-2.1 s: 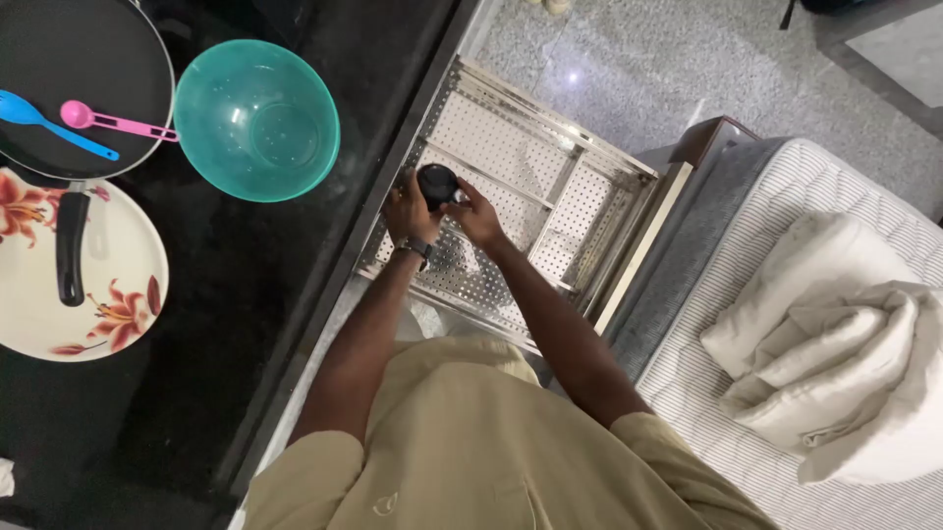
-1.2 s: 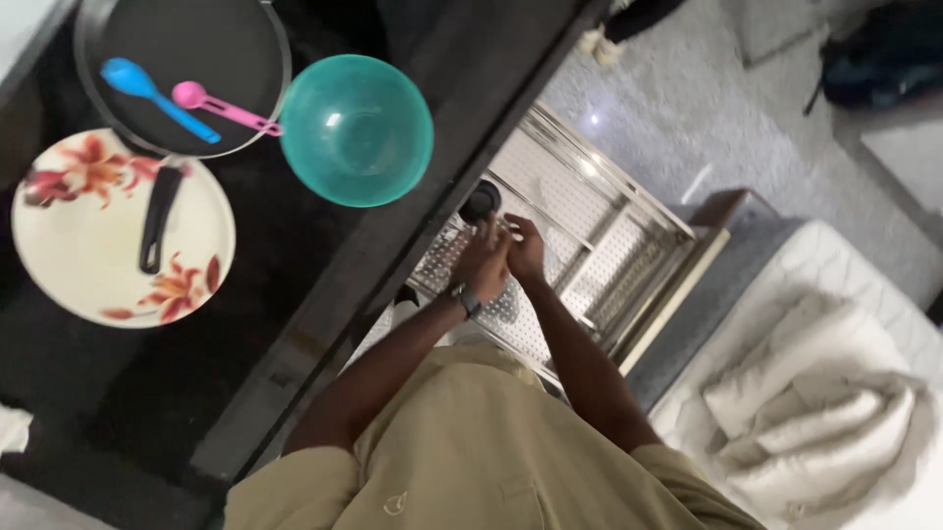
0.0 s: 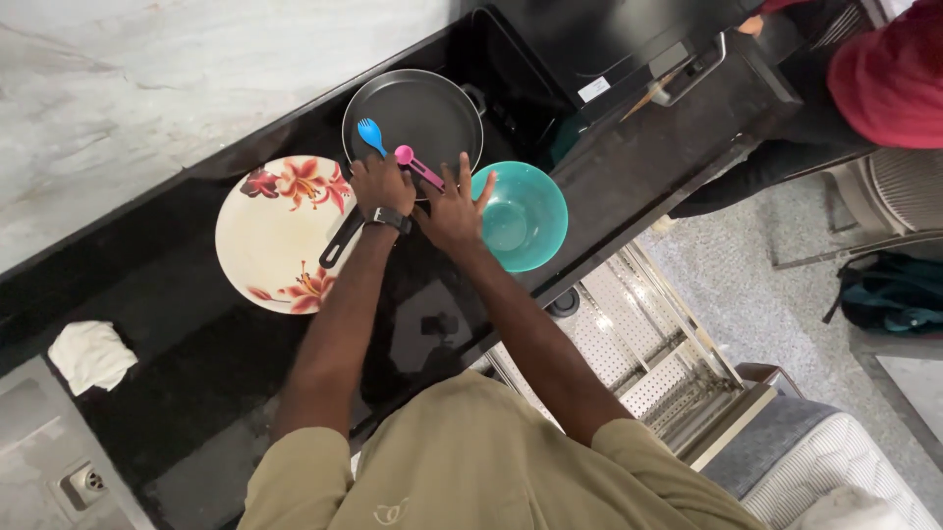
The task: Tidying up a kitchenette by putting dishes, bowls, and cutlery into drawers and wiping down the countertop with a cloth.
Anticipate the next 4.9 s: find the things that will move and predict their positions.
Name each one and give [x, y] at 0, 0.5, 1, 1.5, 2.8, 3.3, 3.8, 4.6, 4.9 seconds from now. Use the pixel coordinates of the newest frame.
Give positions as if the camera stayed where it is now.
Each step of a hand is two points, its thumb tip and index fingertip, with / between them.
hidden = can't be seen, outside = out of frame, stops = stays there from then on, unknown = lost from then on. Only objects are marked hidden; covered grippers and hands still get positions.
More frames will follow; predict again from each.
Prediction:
blue plastic spork: [377, 144] [387, 140] [521, 299] [570, 346] [598, 377] [606, 369] [616, 366] stops
pink measuring spoon: [420, 168] [434, 161] [548, 312] [604, 380] [604, 349] stops
steel cutlery drawer with dividers: [626, 353] [626, 353] [626, 353] [626, 353] [626, 353] [626, 353] [626, 353] [625, 374] [616, 369]
left hand: [406, 174]/[394, 161] [405, 168]/[398, 160] [525, 309]/[525, 303] [575, 351]/[569, 358] [574, 349]/[569, 349] [574, 354]/[572, 341] [572, 356]/[571, 330] [564, 357]/[562, 348] [555, 393]/[554, 385]
right hand: [413, 209]/[421, 175] [446, 201]/[448, 183] [557, 344]/[567, 323] [616, 389]/[613, 378] [603, 397]/[605, 392] [616, 394]/[622, 386] [611, 393]/[622, 383] [663, 478]/[704, 497] [649, 460]/[669, 482]

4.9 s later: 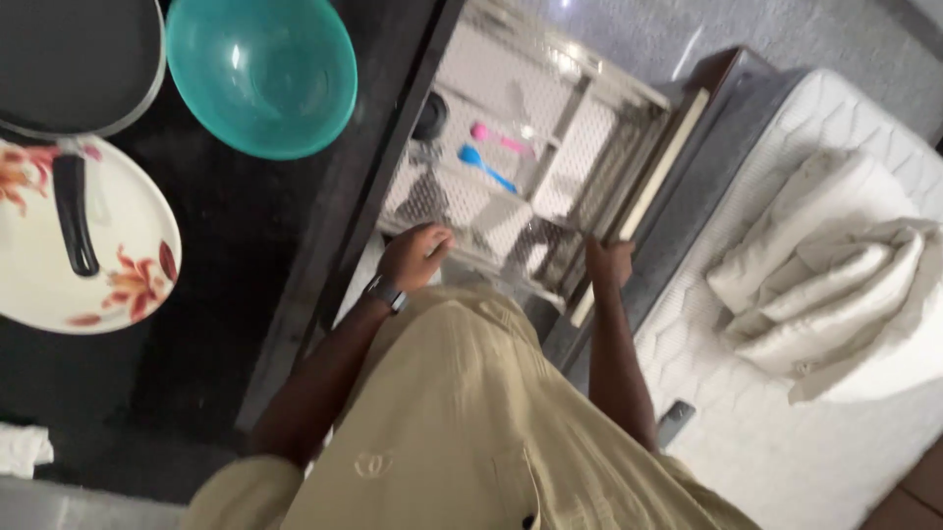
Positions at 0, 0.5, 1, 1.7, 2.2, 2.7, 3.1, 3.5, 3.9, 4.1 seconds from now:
steel cutlery drawer with dividers: [528, 159] [485, 147] [469, 128] [440, 96] hidden hidden hidden hidden hidden hidden
left hand: [448, 238]/[446, 228] [524, 263]/[512, 243] [491, 255]/[465, 246] [421, 213]/[420, 220] [421, 216]/[392, 197] [424, 233]/[390, 226] [421, 258]/[425, 267] [406, 236]/[416, 233] [374, 210]/[382, 200] [372, 219]/[382, 200]
right hand: [589, 237]/[617, 245] [543, 212]/[540, 225] [496, 197]/[500, 193] [422, 142]/[409, 151] [451, 122]/[417, 137] [558, 152]/[553, 155] [556, 136]/[553, 139] [494, 130]/[497, 137] [472, 134]/[472, 128] [450, 98]/[438, 94]

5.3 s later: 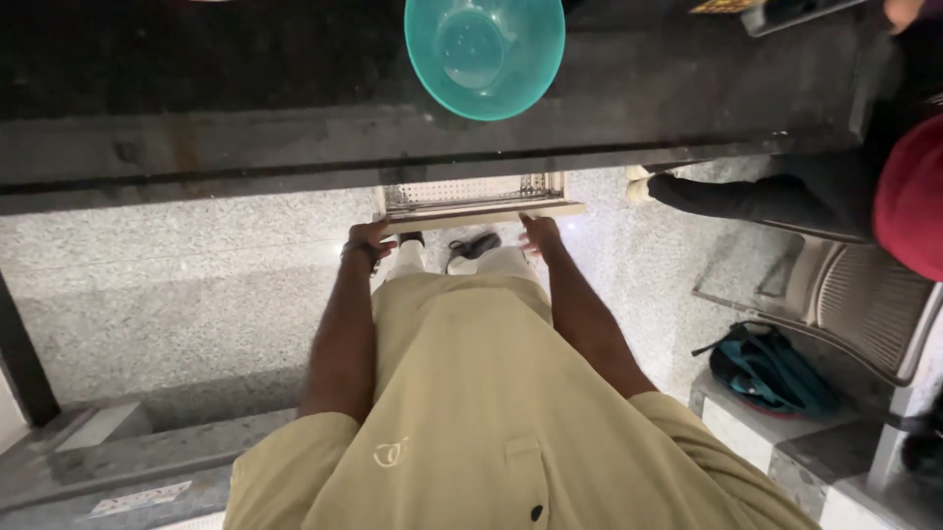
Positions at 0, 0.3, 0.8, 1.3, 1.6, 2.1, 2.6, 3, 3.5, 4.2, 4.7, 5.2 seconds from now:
deep steel basket drawer: [474, 196] [472, 200] [463, 188] [468, 209] [476, 218] [473, 226] [470, 238] [480, 247] [475, 245] [486, 252] stops
left hand: [391, 218]/[393, 221] [393, 244]/[364, 244] [422, 289]/[414, 267] [434, 315]/[413, 278] [435, 317]/[419, 284] [427, 333]/[418, 309] [427, 358]/[418, 344] [424, 352]/[419, 351] [436, 361]/[430, 347] [244, 407]/[238, 405] [304, 305]/[291, 260] [340, 217]/[337, 177]
right hand: [523, 215]/[524, 222] [527, 241]/[537, 215] [521, 287]/[522, 255] [529, 301]/[527, 266] [533, 307]/[534, 276] [529, 327]/[531, 296] [531, 353]/[528, 333] [534, 357]/[530, 338] [523, 349]/[523, 331] [414, 367]/[424, 345] [407, 300]/[415, 283] [443, 126]/[479, 84]

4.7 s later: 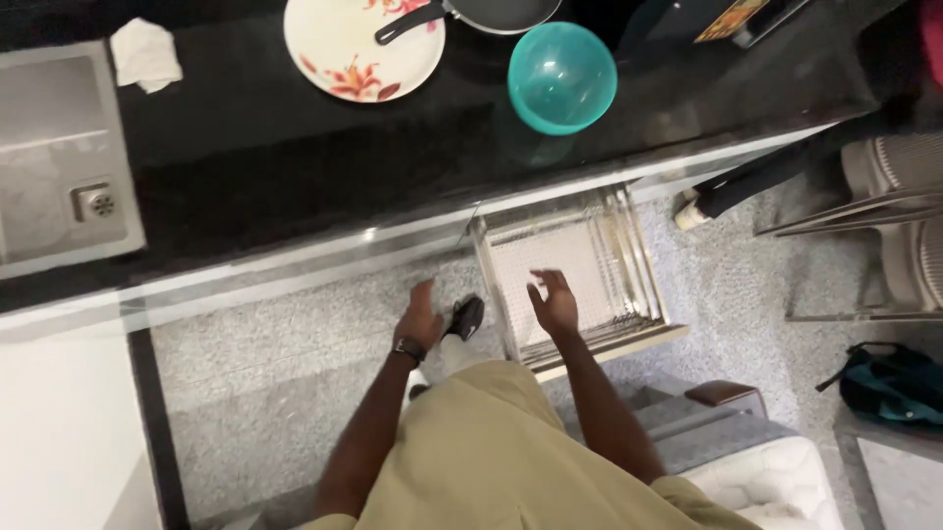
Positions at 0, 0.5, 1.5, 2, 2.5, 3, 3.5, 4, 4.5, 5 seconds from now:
teal plastic bowl: [561, 78] [561, 78] [546, 250] [567, 325] [571, 302] [566, 252] [572, 219] stops
left hand: [440, 317]/[429, 278] [469, 224]/[463, 196] [526, 221]/[527, 193] [537, 297]/[537, 291] [554, 305]/[543, 278] [550, 281]/[538, 236] [565, 239]/[551, 200] [563, 229]/[547, 213] [545, 277]/[544, 266] [459, 277]/[453, 271]
right hand: [528, 286]/[531, 272] [539, 133]/[562, 95] [527, 290]/[544, 288] [596, 371]/[585, 375] [601, 324]/[575, 332] [579, 267]/[581, 279] [582, 237]/[575, 246] [586, 234]/[584, 239] [533, 334]/[532, 328] [552, 335]/[548, 330]

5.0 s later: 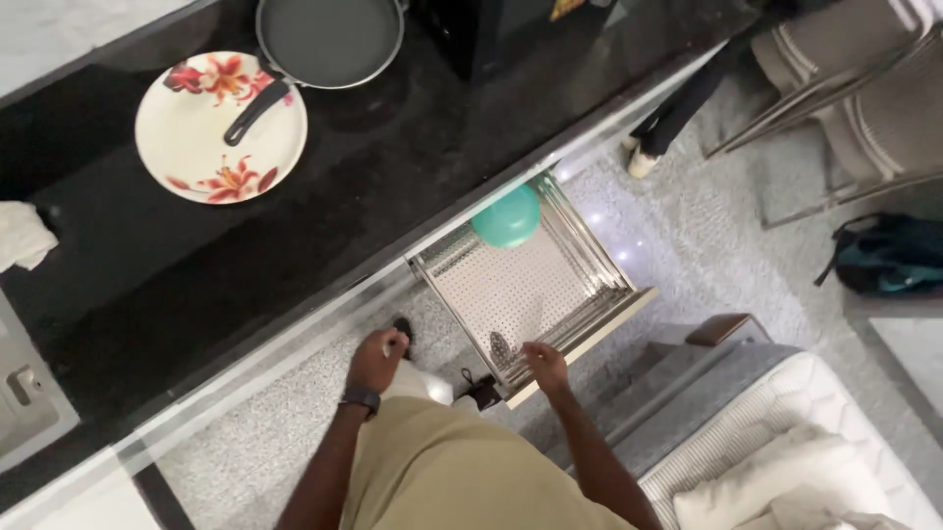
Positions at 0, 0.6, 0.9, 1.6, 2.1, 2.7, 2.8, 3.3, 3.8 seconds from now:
white floral plate: [221, 128] [221, 128] [221, 128] [225, 124] [214, 142] [105, 219] [98, 235] [292, 238] [469, 284]
left hand: [404, 339]/[398, 333] [205, 240]/[212, 245] [172, 190]/[177, 206] [186, 182]/[185, 191] [181, 194]/[176, 198] [59, 281]/[65, 258] [41, 294]/[53, 276] [202, 268]/[222, 243] [410, 297]/[413, 268]
right hand: [527, 347]/[523, 344] [359, 266]/[360, 257] [262, 220]/[260, 208] [286, 177]/[294, 165] [269, 198]/[271, 189] [209, 227]/[211, 229] [193, 240]/[189, 221] [379, 267]/[403, 236] [487, 343]/[518, 330]

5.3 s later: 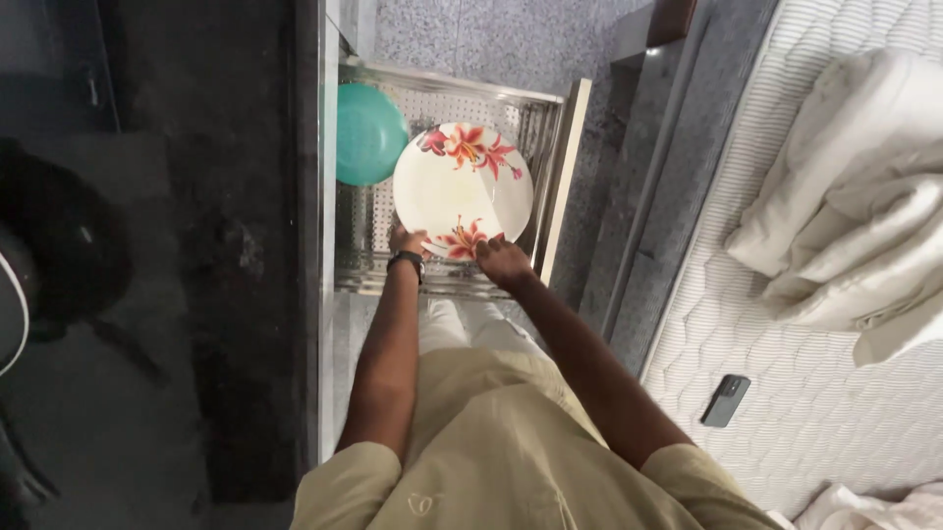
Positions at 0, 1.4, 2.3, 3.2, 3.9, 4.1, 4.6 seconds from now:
flat frying pan with black handle: [7, 309] [7, 309] [7, 309] outside outside [135, 225] [360, 193]
left hand: [428, 230]/[422, 218] [410, 217]/[378, 198] [358, 396]/[341, 379] [56, 442]/[6, 442] [147, 461]/[154, 454] [208, 452]/[204, 444] [334, 428]/[320, 399]
right hand: [482, 256]/[482, 245] [481, 264]/[480, 256] [482, 302]/[477, 284] [217, 407]/[215, 385] [171, 377]/[163, 352] [187, 359]/[187, 325] [387, 319]/[387, 285]

